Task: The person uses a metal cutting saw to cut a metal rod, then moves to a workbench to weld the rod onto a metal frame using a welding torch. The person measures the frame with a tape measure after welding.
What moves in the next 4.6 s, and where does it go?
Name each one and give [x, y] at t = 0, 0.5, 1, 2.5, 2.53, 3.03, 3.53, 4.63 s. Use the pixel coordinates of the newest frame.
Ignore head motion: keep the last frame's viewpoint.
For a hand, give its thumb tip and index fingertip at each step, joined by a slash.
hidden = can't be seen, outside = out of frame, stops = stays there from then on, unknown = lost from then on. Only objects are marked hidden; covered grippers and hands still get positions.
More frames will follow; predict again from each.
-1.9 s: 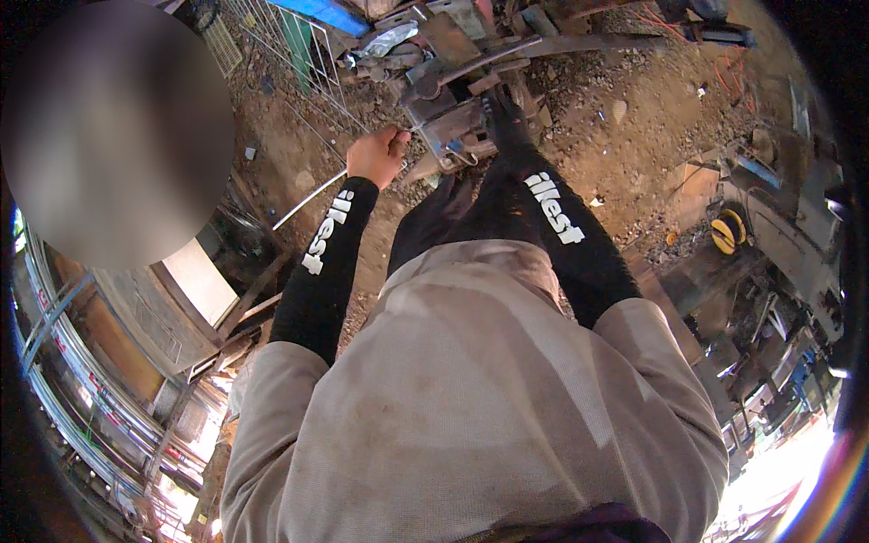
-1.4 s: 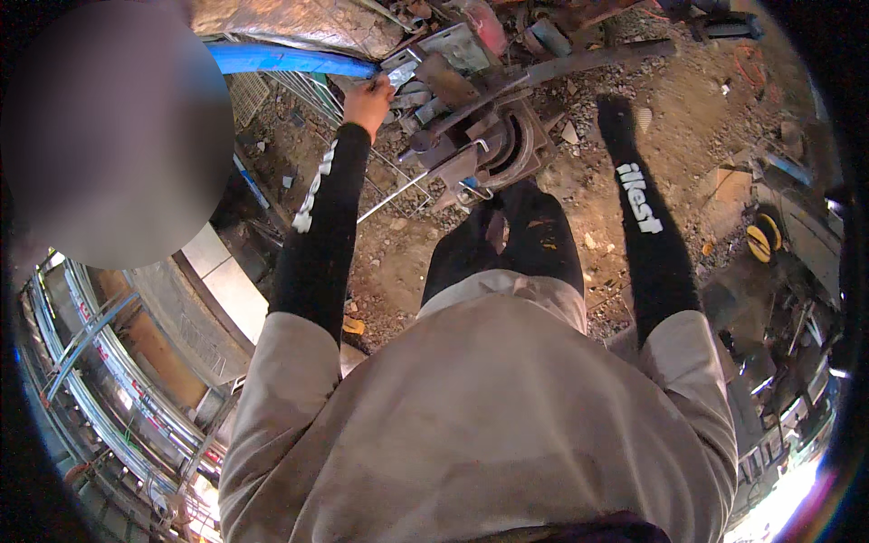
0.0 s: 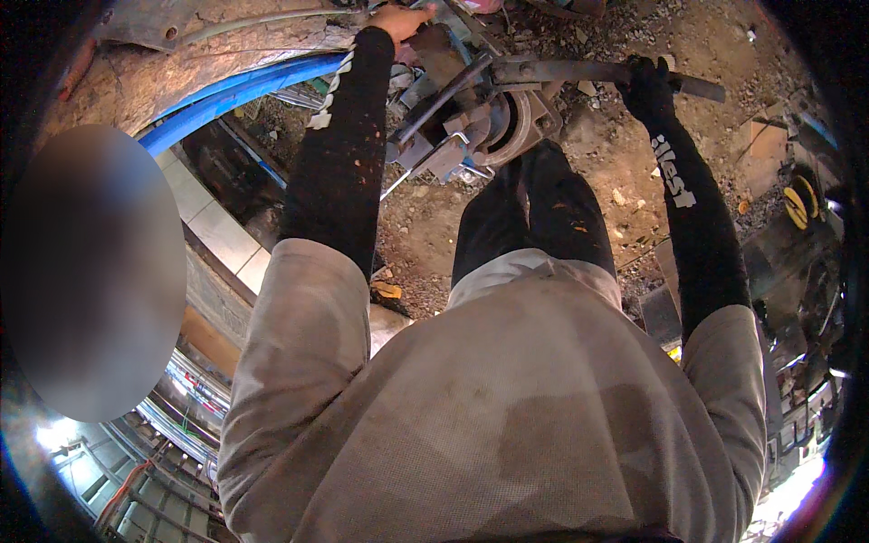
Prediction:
long flat steel lever: [608, 72] [612, 73] [609, 72] [607, 87] [607, 88] [610, 117] [602, 170] [545, 219]
round steel vise handle: [443, 98] [443, 98] [443, 98] [440, 86] [441, 87] [430, 75] [430, 65] [472, 54]
left hand: [417, 15]/[422, 17] [416, 9]/[417, 21] [428, 22]/[410, 14] [410, 76]/[402, 58] [411, 76]/[403, 58] [403, 59]/[393, 41] [407, 55]/[398, 32] [476, 50]/[467, 34]
right hand: [621, 80]/[623, 68] [617, 78]/[622, 69] [622, 84]/[628, 63] [682, 99]/[683, 86] [682, 100]/[683, 88] [676, 134]/[681, 136] [652, 193]/[656, 194] [577, 254]/[580, 256]

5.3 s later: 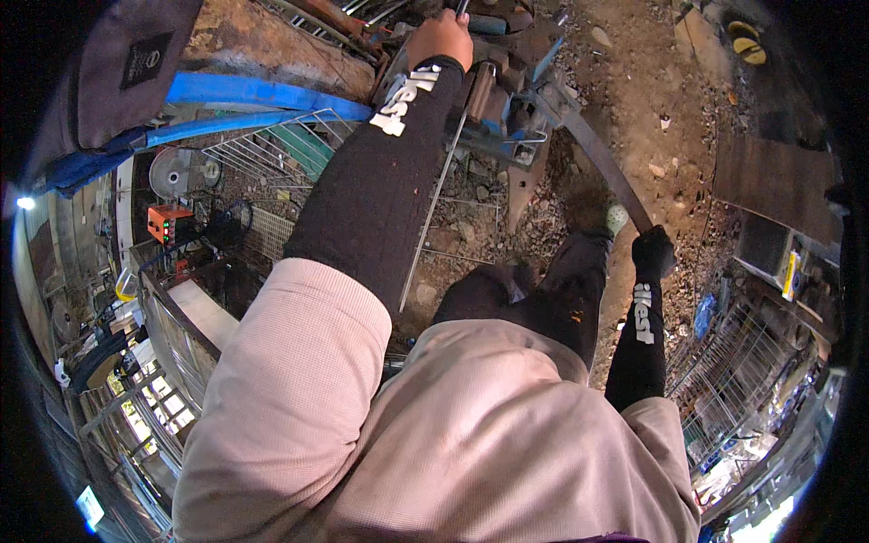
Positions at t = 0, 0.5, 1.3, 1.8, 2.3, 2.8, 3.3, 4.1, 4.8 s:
long flat steel lever: [606, 166] [611, 139] [607, 97] [607, 69] outside stops
short metal hook: [525, 140] [525, 140] [525, 140] [525, 140] [525, 140] [537, 144] [481, 71] [481, 76] [503, 89]
round steel vise handle: [462, 11] [460, 5] [444, 5] [443, 5] outside outside outside outside [445, 8]
left hand: [463, 18]/[449, 25] [442, 30]/[434, 39] [434, 58]/[426, 52] [435, 59]/[427, 52] [434, 55]/[423, 54] [435, 54]/[420, 52] [439, 59]/[424, 53] [440, 61]/[422, 55] [450, 63]/[433, 56]
right hand: [647, 234]/[650, 236] [655, 220]/[660, 220] [674, 164]/[666, 159] [669, 109]/[662, 110] [595, 133]/[588, 118] [547, 144]/[538, 136] [498, 76]/[501, 87] [502, 78]/[494, 87] [526, 95]/[515, 99]

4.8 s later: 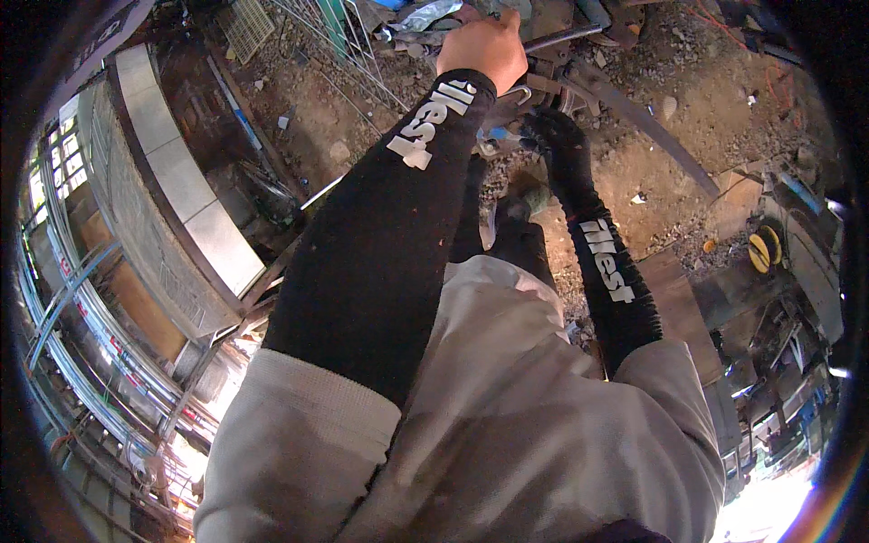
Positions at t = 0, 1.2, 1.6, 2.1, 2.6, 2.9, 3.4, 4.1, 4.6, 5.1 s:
long metal rod with hooked end: [326, 190] [410, 135] [412, 136] [416, 136] [418, 136] [425, 141] [441, 153] [508, 164] [664, 266] [729, 498]
long flat steel lever: [652, 128] [652, 128] [652, 128] [652, 128] [652, 128] [652, 128] [652, 128] [686, 53] [657, 39] [657, 39]
short metal hook: [519, 115] hidden hidden outside [532, 11] [572, 59] [676, 134] [645, 52] [793, 317] [777, 452]
left hand: [509, 40]/[505, 17] [417, 132]/[407, 142] [415, 136]/[400, 146] [417, 133]/[402, 146] [423, 133]/[408, 144] [429, 135]/[415, 145] [436, 155]/[419, 165] [501, 157]/[482, 171] [584, 172]/[560, 165] [685, 284]/[670, 264]
right hand: [537, 121]/[528, 111] [618, 70]/[621, 59] [597, 66]/[600, 62] [613, 27]/[607, 18] [557, 13]/[559, 3] [584, 71]/[595, 70] [668, 148]/[664, 138] [647, 63]/[636, 64] [767, 238]/[767, 216] [774, 354]/[791, 352]

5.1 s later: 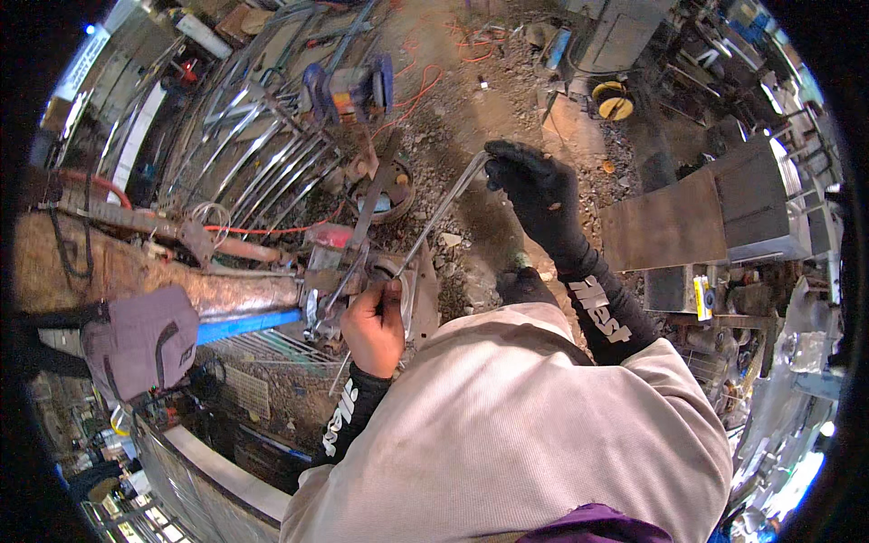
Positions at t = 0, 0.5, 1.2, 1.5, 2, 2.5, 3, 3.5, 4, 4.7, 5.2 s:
long metal rod with hooked end: [399, 273] [520, 138] [535, 36] outside outside outside outside [270, 8] [241, 39] [217, 126] [211, 154]
short metal hook: [470, 174] [579, 85] [575, 5] outside outside outside outside outside [229, 33] hidden hidden
left hand: [393, 284]/[390, 289] [505, 157]/[495, 163] [527, 53]/[522, 54] [503, 11]/[499, 6] outside outside outside [275, 13]/[277, 16] [242, 38]/[246, 42] [213, 124]/[220, 129] [210, 151]/[213, 156]
right hand: [499, 171]/[490, 149] [594, 89]/[590, 68] [585, 4]/outside outside outside outside outside outside [229, 27]/[228, 29] [229, 73]/[232, 72] [185, 105]/[187, 104]

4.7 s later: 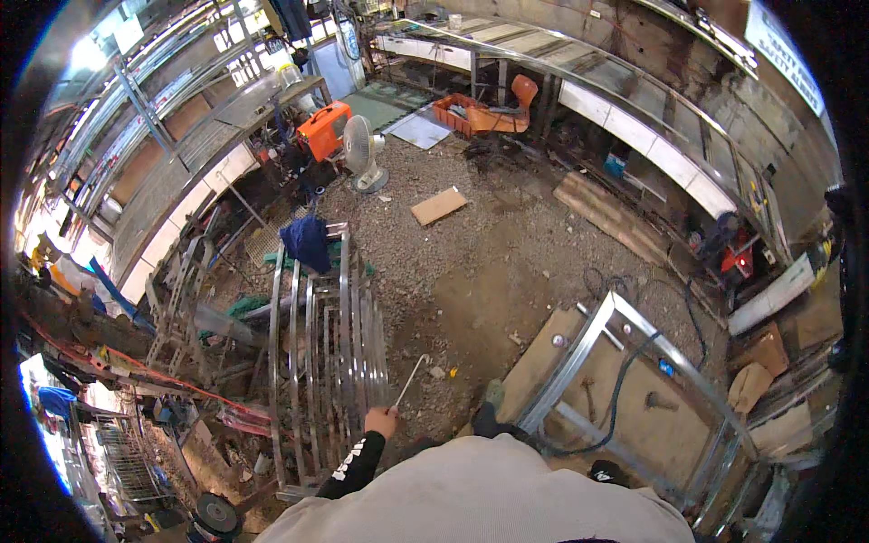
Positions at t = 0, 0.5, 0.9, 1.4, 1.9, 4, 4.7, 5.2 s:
long metal rod with hooked end: [392, 411] [390, 375] [414, 249] [403, 197] [397, 134] [340, 82] [370, 40] [379, 37]
short metal hook: hidden hidden hidden hidden hidden [387, 33] [403, 34] [406, 34]
left hand: [396, 407]/[388, 413] [396, 374]/[384, 379] [417, 253]/[412, 254] [406, 192]/[402, 201] [399, 131]/[398, 139] [337, 82]/[336, 84] [368, 40]/[368, 42] [378, 37]/[379, 38]
right hand: [580, 397]/[582, 400] [564, 293]/[566, 297] [567, 257]/[570, 261] [531, 174]/[533, 178] [435, 68]/[434, 71] [385, 37]/[385, 38] [401, 38]/[403, 40] [397, 39]/[399, 40]

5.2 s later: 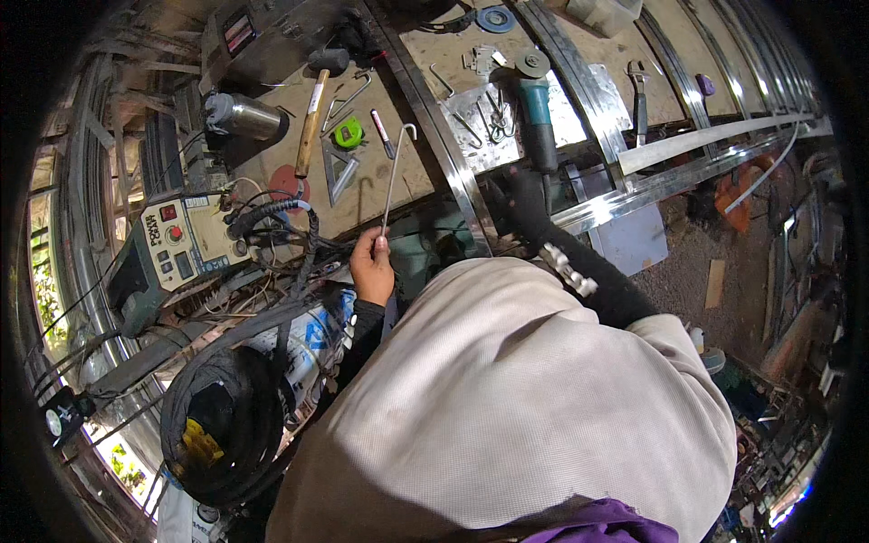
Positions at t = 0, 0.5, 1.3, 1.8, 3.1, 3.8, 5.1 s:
long metal rod with hooked end: [383, 231] [425, 210] [432, 278] [400, 254] [400, 235] [338, 241] [442, 169]
short metal hook: [466, 129] [466, 129] [466, 129] [456, 118] [404, 164] [261, 189] [381, 217]
left hand: [383, 238]/[384, 233] [425, 211]/[417, 229] [437, 275]/[435, 291] [404, 262]/[398, 250] [393, 209]/[400, 190] [282, 195]/[280, 172] [382, 227]/[370, 214]
right hand: [492, 182]/[497, 178] [537, 193]/[544, 184] [525, 171]/[530, 150] [466, 125]/[470, 122] [432, 125]/[405, 109] [336, 232]/[284, 123] [412, 204]/[406, 195]

